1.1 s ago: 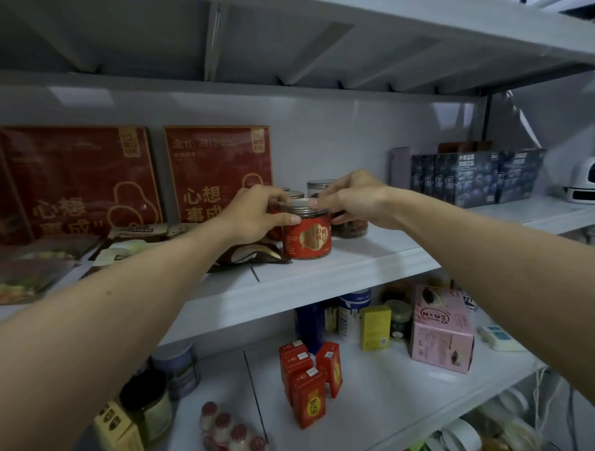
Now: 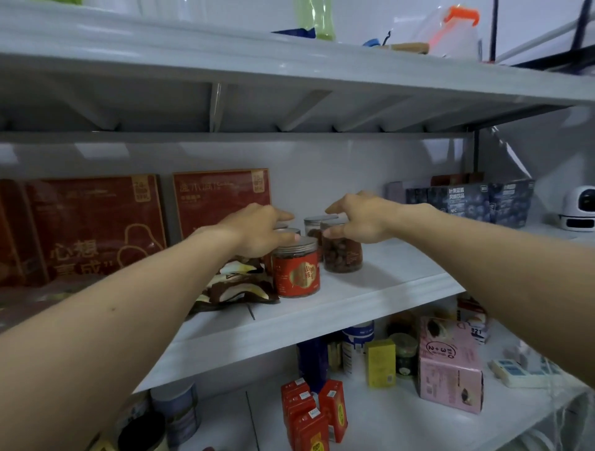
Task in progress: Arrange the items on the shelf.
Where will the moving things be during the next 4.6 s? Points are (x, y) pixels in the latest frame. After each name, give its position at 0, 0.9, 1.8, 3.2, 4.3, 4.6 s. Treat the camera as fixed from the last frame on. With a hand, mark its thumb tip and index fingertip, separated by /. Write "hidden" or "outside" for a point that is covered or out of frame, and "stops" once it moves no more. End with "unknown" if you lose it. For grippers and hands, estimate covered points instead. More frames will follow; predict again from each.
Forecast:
left hand: (301, 234)/(293, 210) (310, 222)/(311, 212) (311, 220)/(303, 221) (321, 236)/(331, 216) (333, 234)/(330, 221) (334, 234)/(330, 220)
right hand: (321, 229)/(327, 205) (315, 212)/(327, 210) (317, 213)/(326, 215) (337, 218)/(346, 229) (346, 220)/(343, 228) (347, 219)/(344, 228)

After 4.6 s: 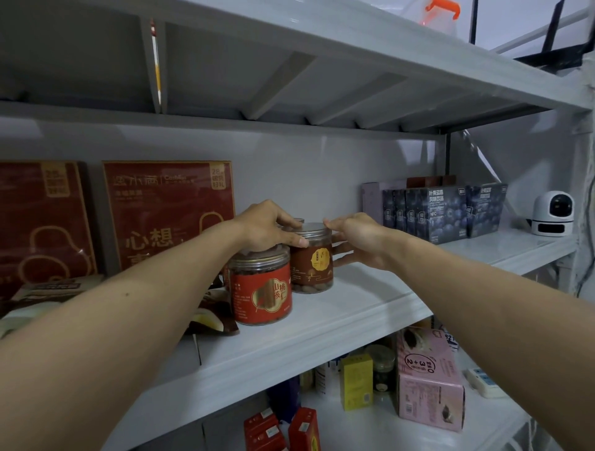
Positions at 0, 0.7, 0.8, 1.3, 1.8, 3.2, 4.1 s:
left hand: (309, 242)/(303, 224) (261, 239)/(252, 212) (230, 242)/(223, 214) outside outside outside outside
right hand: (324, 223)/(319, 234) (274, 210)/(287, 198) (241, 217)/(258, 197) outside/(52, 301) outside outside outside

